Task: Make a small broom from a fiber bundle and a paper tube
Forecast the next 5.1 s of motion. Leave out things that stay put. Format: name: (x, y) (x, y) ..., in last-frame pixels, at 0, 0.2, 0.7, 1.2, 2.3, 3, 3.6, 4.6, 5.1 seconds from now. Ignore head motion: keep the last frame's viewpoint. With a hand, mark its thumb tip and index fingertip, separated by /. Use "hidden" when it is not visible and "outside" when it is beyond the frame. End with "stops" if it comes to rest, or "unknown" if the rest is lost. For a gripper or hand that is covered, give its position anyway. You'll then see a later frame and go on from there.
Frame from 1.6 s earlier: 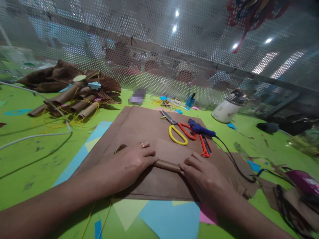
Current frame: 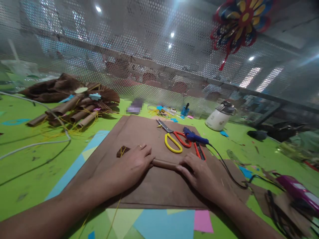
brown paper tube wrapped around fiber bundle: (157, 163) (156, 166) (148, 175) (151, 171) (154, 169) (156, 169) (154, 164) (153, 142) (155, 129)
left hand: (151, 162)/(153, 165) (150, 163)/(148, 170) (145, 170)/(138, 179) (147, 167)/(142, 176) (150, 164)/(153, 167) (150, 169)/(149, 173) (169, 183)/(167, 180) (161, 151)/(167, 149) (158, 131)/(166, 134)
right hand: (178, 167)/(179, 169) (179, 170)/(181, 175) (176, 185)/(177, 195) (180, 179)/(174, 183) (178, 182)/(172, 182) (173, 181)/(171, 182) (174, 177)/(173, 183) (165, 184)/(153, 169) (158, 177)/(156, 156)

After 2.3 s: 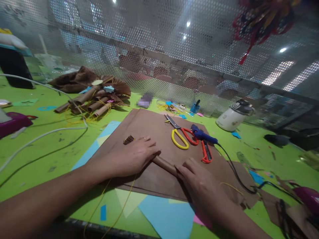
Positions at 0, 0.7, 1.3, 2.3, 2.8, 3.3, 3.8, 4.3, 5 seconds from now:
brown paper tube wrapped around fiber bundle: (159, 161) (161, 161) (159, 156) (160, 134) (163, 122) (162, 123) (159, 119) (157, 128) (140, 130)
left hand: (156, 156)/(158, 158) (156, 160)/(155, 163) (173, 174)/(171, 172) (167, 144)/(174, 142) (166, 125)/(173, 129) (164, 122)/(170, 123) (165, 123)/(166, 129) (161, 119)/(163, 123) (144, 109)/(144, 118)
right hand: (181, 176)/(176, 175) (177, 174)/(175, 174) (178, 171)/(176, 176) (169, 175)/(159, 160) (163, 168)/(163, 149) (165, 155)/(167, 161) (160, 158)/(165, 146) (158, 155)/(161, 165) (138, 182)/(138, 190)

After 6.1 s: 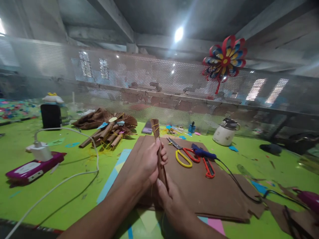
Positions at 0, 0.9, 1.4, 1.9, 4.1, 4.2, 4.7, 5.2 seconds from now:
brown paper tube wrapped around fiber bundle: (159, 154) (171, 150) (168, 154) (171, 150) (165, 153) (164, 153) (165, 155) (164, 156)
left hand: (162, 140)/(164, 148) (176, 151)/(177, 153) (172, 148)/(174, 151) (180, 157)/(179, 152) (165, 146)/(169, 153) stops
right hand: (158, 181)/(153, 180) (167, 169)/(161, 163) (166, 172)/(160, 162) (169, 169)/(164, 164) (164, 174)/(155, 186) (165, 175)/(157, 188) (163, 178)/(158, 190) (159, 184)/(159, 193)

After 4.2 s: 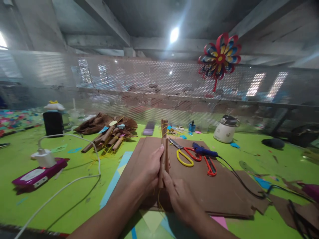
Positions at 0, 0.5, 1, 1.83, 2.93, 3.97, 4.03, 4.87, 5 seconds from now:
brown paper tube wrapped around fiber bundle: (164, 153) (165, 155) (163, 156) (162, 155) (174, 166) (180, 170) (181, 170) (170, 160) (168, 159)
left hand: (164, 146)/(168, 153) (165, 146)/(169, 153) (164, 147)/(169, 152) (163, 143)/(167, 153) (179, 156)/(183, 161) (184, 162)/(186, 163) (185, 163)/(187, 162) (171, 153)/(174, 152) (167, 151)/(171, 150)
right hand: (165, 174)/(159, 188) (164, 178)/(159, 189) (160, 183)/(160, 193) (164, 179)/(164, 192) (176, 147)/(175, 151) (178, 152)/(182, 156) (178, 152)/(182, 157) (198, 142)/(195, 140) (192, 147)/(189, 145)

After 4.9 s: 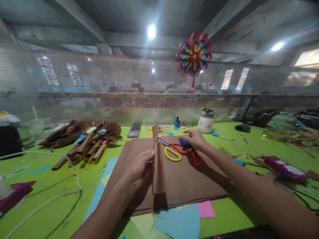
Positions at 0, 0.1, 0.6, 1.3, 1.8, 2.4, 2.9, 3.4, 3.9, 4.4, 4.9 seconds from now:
brown paper tube wrapped around fiber bundle: (158, 161) (155, 160) (149, 157) (156, 163) (156, 163) (160, 164) (161, 163) (161, 163) (161, 164) stops
blue hot glue gun: (185, 143) (185, 143) (185, 143) (184, 142) (193, 129) (169, 143) (173, 142) (175, 144) (176, 144) (179, 142) (176, 143)
left hand: (158, 154)/(161, 152) (154, 152)/(158, 151) (147, 150)/(150, 149) (156, 153)/(158, 152) (157, 153)/(158, 153) (162, 153)/(165, 153) (163, 154)/(164, 154) (162, 153)/(165, 151) (162, 154)/(165, 154) (164, 155)/(166, 156) (164, 154)/(167, 153)
right hand: (183, 138)/(181, 137) (178, 144)/(176, 142) (171, 150)/(173, 149) (191, 148)/(191, 145) (197, 132)/(195, 134) (185, 151)/(181, 161) (186, 152)/(183, 163) (187, 154)/(185, 165) (187, 154)/(187, 164) stops

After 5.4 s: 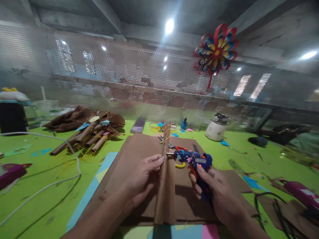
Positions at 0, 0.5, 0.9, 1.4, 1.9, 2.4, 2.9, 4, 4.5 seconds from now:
right hand: (197, 167)/(194, 178) (197, 170)/(193, 180) (195, 171)/(191, 181) (198, 164)/(194, 174) (200, 163)/(196, 173) (200, 164)/(195, 173) (201, 163)/(195, 171) (201, 170)/(200, 182) (200, 172)/(198, 183)

